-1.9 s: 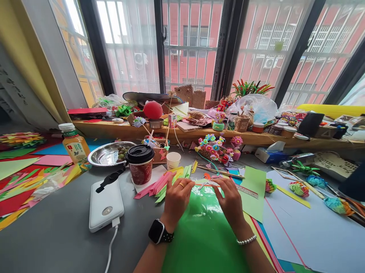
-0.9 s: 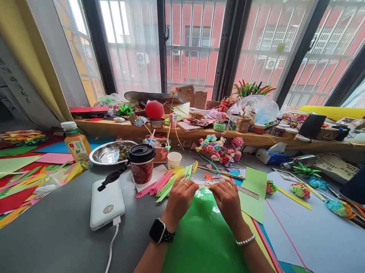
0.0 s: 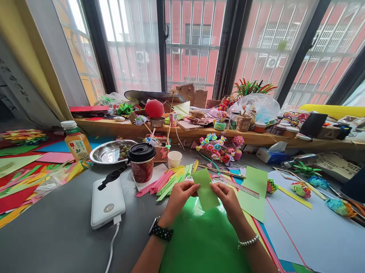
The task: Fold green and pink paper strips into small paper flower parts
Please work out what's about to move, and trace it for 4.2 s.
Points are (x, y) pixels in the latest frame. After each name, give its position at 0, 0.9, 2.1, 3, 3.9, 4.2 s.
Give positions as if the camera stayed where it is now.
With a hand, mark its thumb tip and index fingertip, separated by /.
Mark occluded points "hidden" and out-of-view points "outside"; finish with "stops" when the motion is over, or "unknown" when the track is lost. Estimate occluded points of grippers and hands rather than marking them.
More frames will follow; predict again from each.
light green paper piece: (205, 189) (195, 202) (204, 185) (197, 185) (202, 196) (202, 192)
right hand: (212, 184)/(209, 192) (202, 198)/(208, 202) (205, 192)/(205, 195) (202, 191)/(200, 201) (206, 189)/(212, 172) (209, 190)/(206, 178)

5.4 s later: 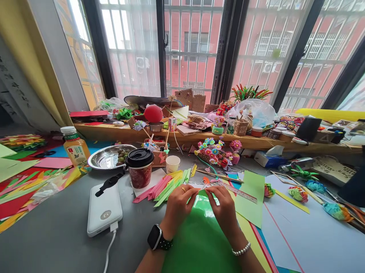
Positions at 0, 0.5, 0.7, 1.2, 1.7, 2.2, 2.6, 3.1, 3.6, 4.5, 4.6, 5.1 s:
light green paper piece: (202, 192) (202, 194) (201, 190) (202, 189) (201, 194) (202, 193) (201, 191) (202, 196) (197, 189) (202, 191) (202, 191) (196, 197)
left hand: (196, 192)/(199, 192) (199, 194)/(203, 192) (192, 189)/(195, 187) (184, 184)/(185, 180) (197, 192)/(201, 191) (198, 193)/(203, 192) (188, 187)/(190, 187) (197, 192)/(201, 188) (192, 186)/(193, 187) (201, 193)/(199, 182) (203, 194)/(198, 181) (198, 186)/(201, 188)
right hand: (209, 191)/(204, 191) (206, 193)/(203, 195) (211, 189)/(207, 190) (212, 189)/(209, 188) (207, 192)/(204, 192) (208, 192)/(205, 193) (211, 189)/(208, 190) (205, 193)/(202, 193) (216, 185)/(211, 186) (205, 191)/(207, 199) (205, 192)/(207, 200) (201, 197)/(208, 204)

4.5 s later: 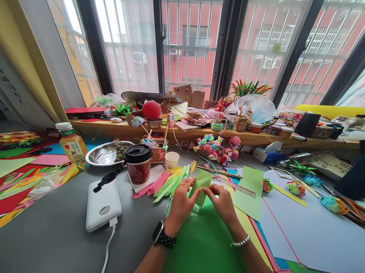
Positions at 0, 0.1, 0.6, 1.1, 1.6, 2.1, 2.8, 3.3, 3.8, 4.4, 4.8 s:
light green paper piece: (201, 187) (201, 187) (195, 193) (202, 193) (204, 197) (206, 198) (206, 200) (206, 200) (206, 207) stops
left hand: (200, 189)/(197, 178) (202, 190)/(197, 177) (197, 182)/(200, 184) (199, 185)/(199, 182) (202, 191)/(206, 189) (203, 192)/(208, 189) (202, 193)/(208, 187) (203, 193)/(208, 187) (202, 187)/(204, 187) stops
right hand: (204, 187)/(206, 194) (204, 188)/(206, 196) (200, 192)/(207, 200) (208, 187)/(205, 186) (209, 188)/(205, 189) (210, 188)/(205, 187) (210, 187)/(205, 188) (210, 187)/(205, 187) (208, 187)/(206, 189) stops

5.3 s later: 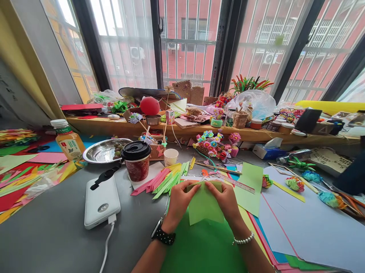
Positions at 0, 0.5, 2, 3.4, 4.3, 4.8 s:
light green paper piece: (205, 203) (203, 202) (203, 198) (199, 188) (202, 190) (199, 187)

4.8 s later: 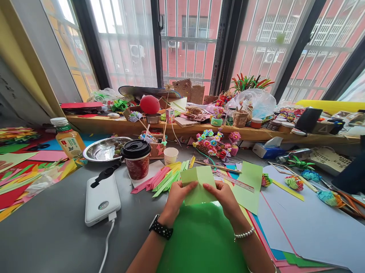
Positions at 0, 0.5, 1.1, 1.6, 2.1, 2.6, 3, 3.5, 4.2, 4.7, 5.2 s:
light green paper piece: (198, 186) (200, 185) (202, 181) (204, 175) (215, 171) (200, 184) (196, 179) (194, 180) (193, 178) (196, 184) (205, 198)
left hand: (198, 182)/(198, 181) (200, 184)/(200, 183) (197, 180)/(197, 180) (201, 185)/(198, 187) (193, 179)/(191, 183) (196, 179)/(196, 179) (198, 181)/(196, 186) (195, 180)/(196, 182) (191, 174)/(195, 181) (196, 179)/(197, 182) (207, 191)/(207, 195)
right hand: (204, 184)/(201, 186) (206, 183)/(203, 186) (204, 184)/(201, 185) (204, 185)/(205, 190) (209, 180)/(211, 184) (200, 190)/(203, 200) (208, 180)/(206, 178) (207, 186)/(199, 177) (207, 189)/(195, 180) (204, 185)/(201, 179) (206, 182)/(204, 183)

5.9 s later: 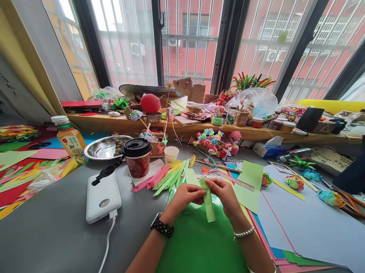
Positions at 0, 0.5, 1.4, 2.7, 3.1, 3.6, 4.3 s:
light green paper piece: (208, 199) (199, 186) (198, 183) (205, 196) (205, 198) (208, 202) (207, 198)
left hand: (207, 192)/(209, 195) (199, 180)/(201, 181) (198, 179)/(199, 181) (206, 189)/(207, 192) (206, 191)/(208, 193) (206, 189)/(206, 192) (204, 186)/(202, 189)
right hand: (207, 180)/(204, 182) (205, 182)/(201, 183) (201, 187)/(200, 191) (206, 181)/(204, 183) (207, 180)/(204, 183) (206, 181)/(204, 184) (204, 183)/(203, 186)

